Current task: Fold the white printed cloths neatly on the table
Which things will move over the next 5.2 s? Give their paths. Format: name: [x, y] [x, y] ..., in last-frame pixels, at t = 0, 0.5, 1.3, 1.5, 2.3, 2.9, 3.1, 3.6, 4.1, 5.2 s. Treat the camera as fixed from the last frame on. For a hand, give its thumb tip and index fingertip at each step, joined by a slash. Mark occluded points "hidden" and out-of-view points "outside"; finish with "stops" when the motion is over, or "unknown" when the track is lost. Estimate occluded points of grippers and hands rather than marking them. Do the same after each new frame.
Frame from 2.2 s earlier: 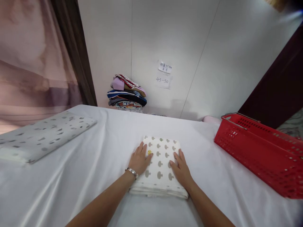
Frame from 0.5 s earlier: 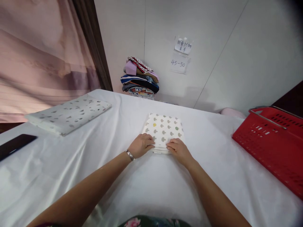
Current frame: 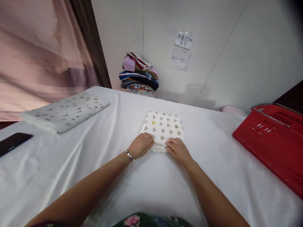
left hand: [154, 142]/[153, 145] [152, 146]/[151, 148] [152, 149]/[151, 150] [152, 149]/[150, 150] [150, 151]/[149, 151] [159, 145]/[161, 139] [161, 148]/[160, 135] [162, 153]/[160, 136] [161, 150]/[160, 135] [155, 139]/[152, 130]
right hand: [167, 147]/[165, 147] [169, 148]/[166, 151] [167, 150]/[164, 151] [166, 150]/[164, 151] [163, 153]/[163, 152] [165, 153]/[163, 157] [164, 155]/[164, 158] [164, 144]/[164, 150] [161, 150]/[162, 139] [163, 143]/[163, 135]

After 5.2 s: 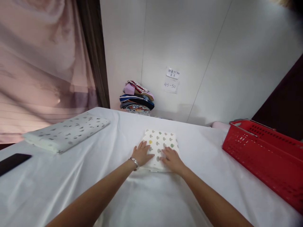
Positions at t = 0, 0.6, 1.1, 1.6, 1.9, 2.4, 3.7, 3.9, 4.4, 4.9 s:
left hand: [154, 154]/[151, 145] [154, 150]/[150, 142] [149, 149]/[143, 142] [148, 149]/[141, 145] [147, 144]/[144, 147] [150, 133]/[146, 133] [147, 145]/[141, 141] [146, 150]/[140, 144] [142, 151]/[138, 143] [153, 155]/[150, 146]
right hand: [161, 158]/[161, 150] [167, 149]/[169, 143] [172, 152]/[177, 143] [164, 151]/[165, 142] [160, 154]/[161, 147] [160, 155]/[160, 147] [160, 154]/[160, 147] [169, 150]/[170, 143] [172, 160]/[178, 150] [172, 147]/[176, 145]

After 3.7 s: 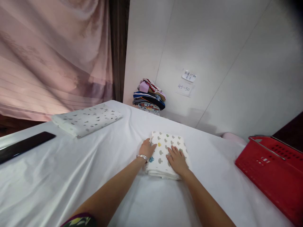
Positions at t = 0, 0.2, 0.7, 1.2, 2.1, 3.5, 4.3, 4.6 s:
left hand: [155, 145]/[150, 139] [155, 149]/[149, 142] [151, 149]/[147, 141] [161, 156]/[158, 146] [160, 178]/[162, 163] [160, 181]/[173, 171] [171, 180]/[174, 162] [165, 173]/[172, 159]
right hand: [168, 156]/[168, 149] [178, 154]/[179, 147] [181, 166]/[187, 155] [181, 151]/[184, 150] [182, 174]/[184, 159] [181, 182]/[179, 164] [182, 159]/[178, 160] [184, 159]/[180, 161]

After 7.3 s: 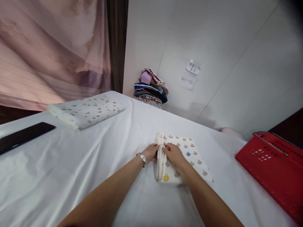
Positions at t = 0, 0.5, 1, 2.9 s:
white cloth with mushroom print: [182, 159] [182, 158] [181, 158] [176, 155]
left hand: [161, 146]/[163, 147] [161, 146]/[163, 147] [161, 146]/[163, 146] [160, 136]/[157, 135]
right hand: [163, 149]/[163, 149] [165, 149]/[164, 150] [164, 148]/[161, 148] [200, 164]/[198, 153]

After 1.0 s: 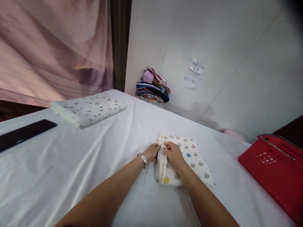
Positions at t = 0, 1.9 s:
white cloth with mushroom print: [183, 160] [177, 156]
left hand: [162, 146]/[164, 146] [161, 136]/[158, 135]
right hand: [165, 149]/[162, 148] [202, 166]/[200, 155]

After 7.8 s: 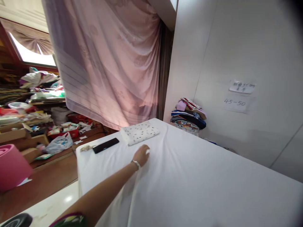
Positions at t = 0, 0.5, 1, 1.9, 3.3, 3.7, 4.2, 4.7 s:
white cloth with plant print: [140, 132] [138, 131] [174, 165] outside outside outside outside outside
left hand: [147, 153]/[149, 149] [132, 138]/[134, 138] [190, 189]/[192, 184] [230, 216]/[218, 211] [164, 178]/[159, 181] [165, 175]/[166, 169] [210, 183]/[218, 182] [208, 181]/[211, 184]

